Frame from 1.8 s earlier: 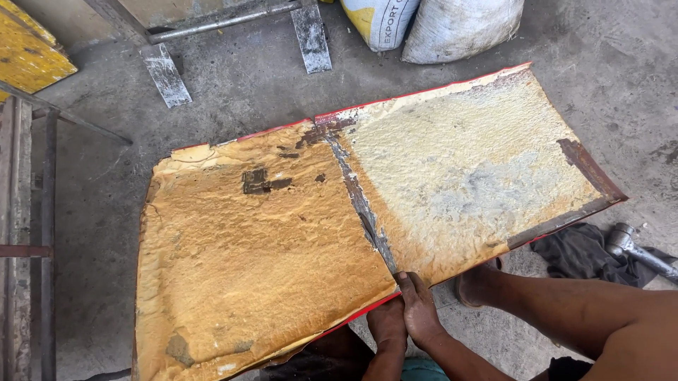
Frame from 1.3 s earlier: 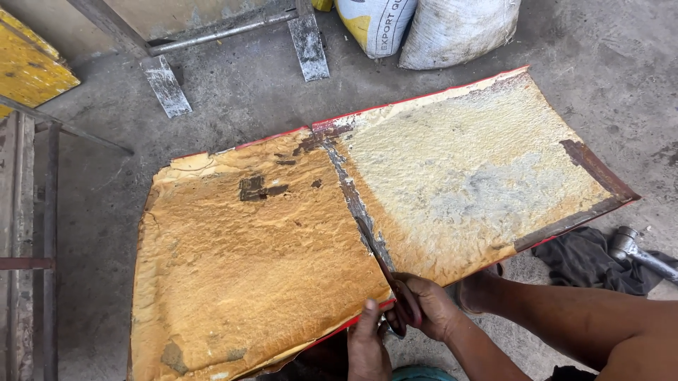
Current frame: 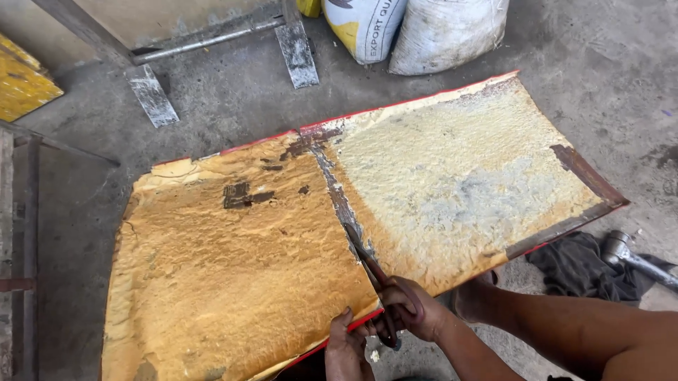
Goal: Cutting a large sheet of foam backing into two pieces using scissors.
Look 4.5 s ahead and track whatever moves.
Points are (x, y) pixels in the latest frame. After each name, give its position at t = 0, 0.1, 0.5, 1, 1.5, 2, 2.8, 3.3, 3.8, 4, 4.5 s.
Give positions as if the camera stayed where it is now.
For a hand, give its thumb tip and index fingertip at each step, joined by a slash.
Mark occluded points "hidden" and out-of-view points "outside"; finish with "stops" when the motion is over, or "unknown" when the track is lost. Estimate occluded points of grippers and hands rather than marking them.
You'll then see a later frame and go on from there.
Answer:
left hand: (344, 316)/(355, 312) (344, 317)/(357, 319) (358, 330)/(365, 319) (398, 317)/(396, 314) (400, 313)/(407, 314) (401, 310)/(407, 307) (387, 314)/(389, 305) (342, 307)/(366, 321) (344, 310)/(359, 324) (344, 306)/(359, 334) (343, 303)/(358, 331)
right hand: (387, 298)/(379, 295) (385, 303)/(378, 299) (379, 288)/(379, 288) (380, 284)/(376, 284) (397, 269)/(379, 284) (389, 276)/(377, 288) (388, 279)/(380, 286) (390, 280)/(378, 289) (392, 278)/(377, 296) (415, 274)/(387, 283) (395, 284)/(384, 283)

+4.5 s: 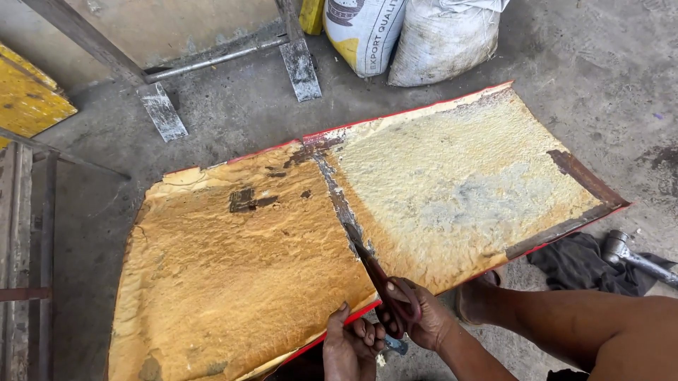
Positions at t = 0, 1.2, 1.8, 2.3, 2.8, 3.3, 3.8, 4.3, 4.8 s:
left hand: (340, 305)/(354, 331) (343, 315)/(360, 342) (380, 322)/(380, 316) (394, 313)/(397, 312) (403, 348)/(401, 348) (403, 316)/(395, 322) (401, 316)/(392, 319) (394, 329)/(390, 317) (333, 315)/(350, 305)
right hand: (389, 283)/(379, 284) (382, 284)/(382, 291) (384, 283)/(382, 289) (389, 296)/(378, 292) (393, 271)/(382, 286) (397, 274)/(384, 290) (395, 276)/(383, 293) (394, 271)/(375, 289) (396, 299)/(380, 287)

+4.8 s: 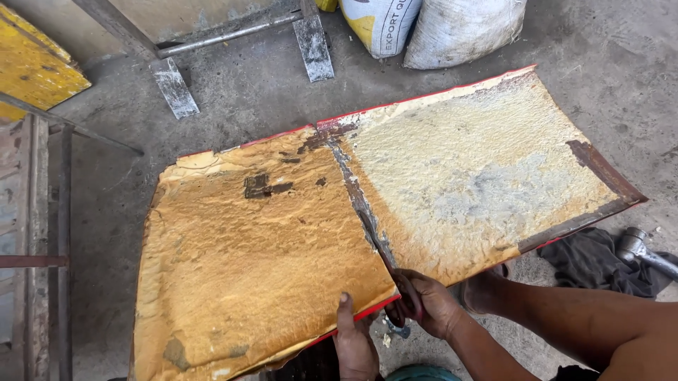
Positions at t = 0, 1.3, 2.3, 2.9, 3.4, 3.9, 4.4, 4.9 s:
large foam-backed sheet with red edges: (360, 206) (365, 238) (370, 201) (371, 189) stops
large red-handled scissors: (396, 277) (387, 309) (386, 258) (383, 256) (385, 259) (384, 254) (387, 266) (385, 266)
left hand: (342, 302)/(359, 292) (313, 306)/(331, 296) (340, 275)/(360, 269) (343, 273)/(359, 270) (351, 285)/(367, 284) (345, 280)/(359, 278) (344, 287)/(357, 297) (343, 287)/(342, 254)
right hand: (405, 287)/(388, 275) (389, 303)/(384, 300) (383, 275)/(380, 266) (386, 274)/(381, 256) (389, 277)/(383, 262) (387, 259)/(379, 262) (393, 263)/(388, 270) (387, 263)/(386, 280)

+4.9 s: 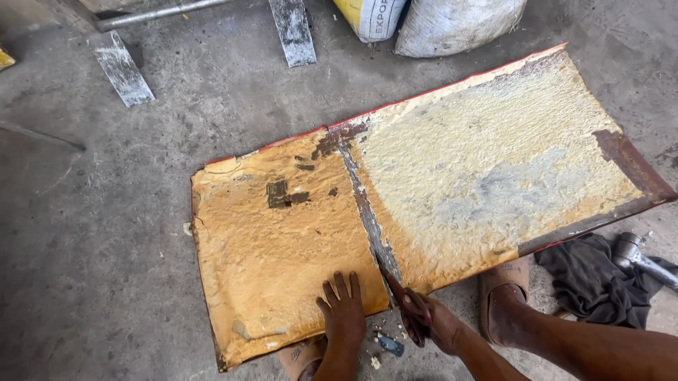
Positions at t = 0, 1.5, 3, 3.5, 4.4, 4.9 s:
large red-handled scissors: (403, 298) (408, 289) (407, 287) (405, 286) stops
left hand: (352, 311)/(350, 277) (355, 322)/(361, 273) (370, 325)/(367, 282) (405, 330)/(403, 339) (425, 302)/(420, 296) (373, 311)/(390, 314)
right hand: (406, 296)/(404, 313) (426, 292)/(411, 291) (405, 294)/(402, 282) (402, 289)/(400, 283) (420, 287)/(402, 280) (420, 266)/(401, 282)

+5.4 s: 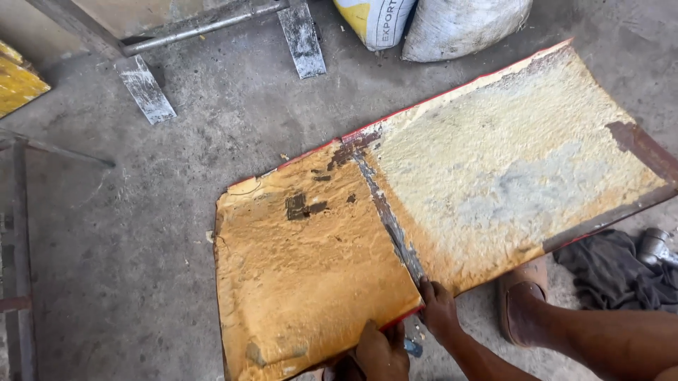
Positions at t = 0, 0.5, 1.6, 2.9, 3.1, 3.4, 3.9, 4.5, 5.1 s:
large red-handled scissors: (414, 274) (411, 280) (449, 336) (416, 292) (412, 280) (410, 282) (408, 285) (407, 291) (409, 294)
left hand: (370, 318)/(374, 311) (359, 325)/(362, 318) (363, 319)/(364, 315) (360, 328)/(351, 319) (360, 325)/(358, 317) (360, 325)/(357, 313) (356, 327)/(357, 322) (415, 338)/(408, 320) (426, 326)/(416, 311)
right hand: (425, 275)/(415, 291) (428, 275)/(415, 296) (448, 363)/(448, 356) (428, 303)/(409, 296) (419, 296)/(405, 277) (416, 304)/(404, 286) (402, 291)/(401, 275) (404, 294)/(405, 284) (405, 295)/(405, 288)

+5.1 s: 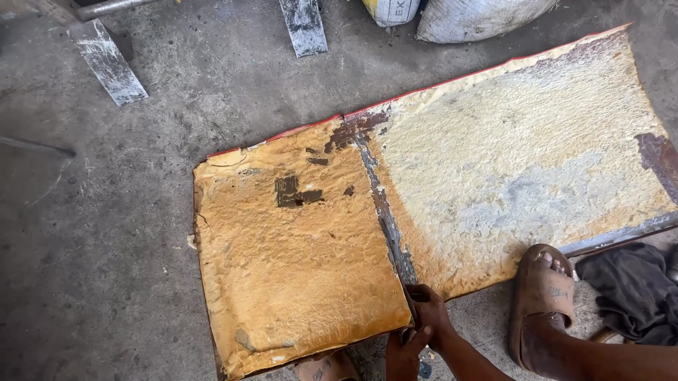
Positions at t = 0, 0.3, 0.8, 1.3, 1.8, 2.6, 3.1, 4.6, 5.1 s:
large red-handled scissors: (408, 297) (407, 294) (405, 290) (405, 287) (406, 281) (404, 275) (405, 266) (406, 285) (405, 283)
left hand: (424, 333)/(414, 316) (358, 327)/(368, 317) (357, 326)/(368, 321) (360, 326)/(368, 321) (361, 331)/(370, 324) (361, 323)/(370, 317) (363, 317)/(372, 314) (361, 330)/(370, 326) (360, 326)/(367, 321)
right hand: (404, 299)/(404, 292) (406, 298)/(404, 289) (404, 305)/(402, 294) (426, 276)/(407, 284) (422, 279)/(407, 288) (417, 273)/(407, 286) (413, 271)/(406, 284) (402, 299)/(402, 275) (411, 270)/(395, 272)

